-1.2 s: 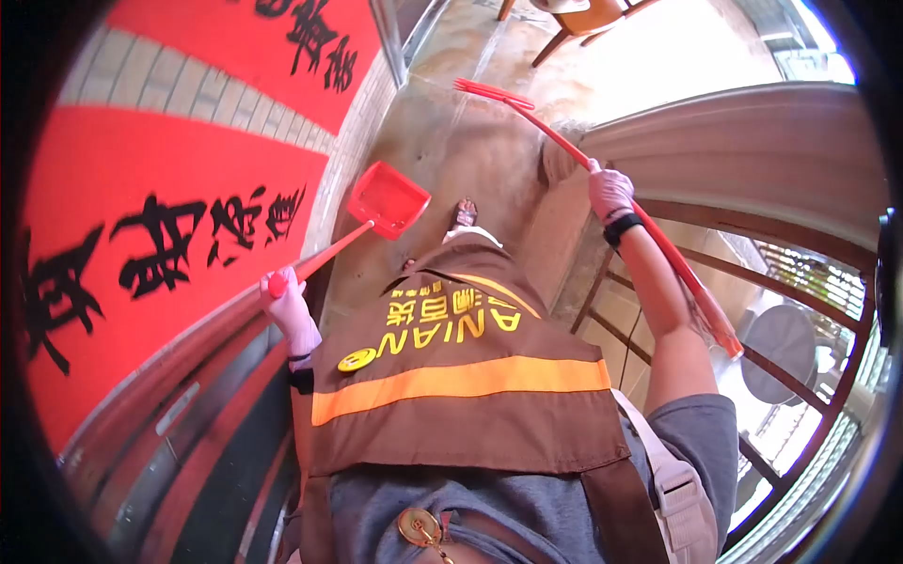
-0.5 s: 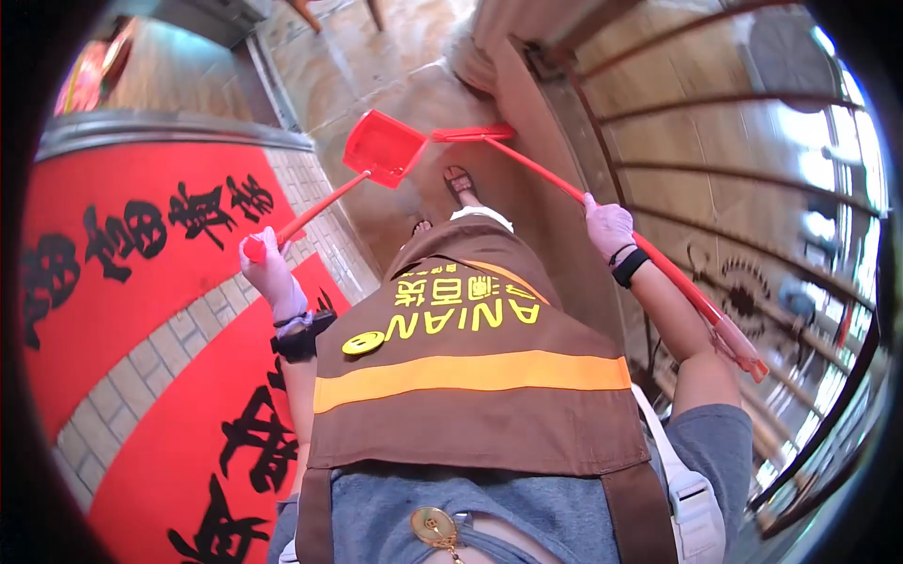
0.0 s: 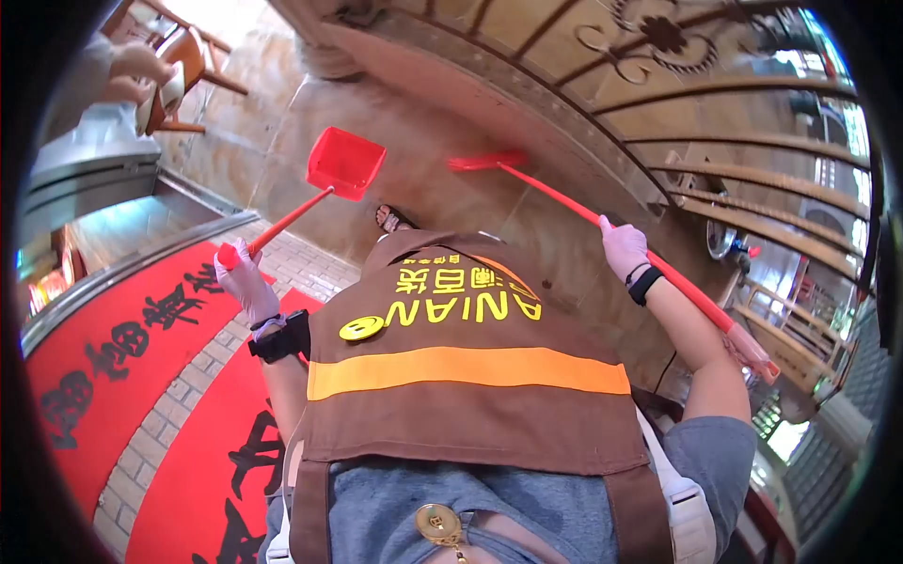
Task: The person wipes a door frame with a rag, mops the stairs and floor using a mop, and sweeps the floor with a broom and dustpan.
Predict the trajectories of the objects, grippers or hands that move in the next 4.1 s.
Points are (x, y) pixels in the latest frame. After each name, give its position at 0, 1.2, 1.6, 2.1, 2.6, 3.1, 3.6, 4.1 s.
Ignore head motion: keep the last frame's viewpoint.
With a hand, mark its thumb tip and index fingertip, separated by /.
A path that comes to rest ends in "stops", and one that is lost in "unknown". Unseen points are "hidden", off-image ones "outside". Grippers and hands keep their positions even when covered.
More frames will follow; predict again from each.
red long-handled broom: (567, 202) (660, 327) (622, 298) (627, 340) (624, 368) (647, 393) (682, 393) (697, 411)
red long-handled dustpan: (334, 185) (609, 227) (614, 226) (615, 231) (663, 305) (706, 357) (734, 359) (735, 391)
left hand: (238, 241)/(238, 246) (593, 187)/(590, 184) (604, 188)/(602, 185) (596, 204)/(594, 199) (668, 266)/(668, 261) (728, 320)/(730, 316) (746, 337)/(748, 334) (752, 371)/(753, 369)
right hand: (613, 235)/(605, 218) (663, 344)/(659, 349) (626, 333)/(625, 334) (609, 408)/(617, 399) (574, 395)/(573, 391) (618, 407)/(616, 407) (665, 407)/(663, 407) (683, 421)/(682, 421)

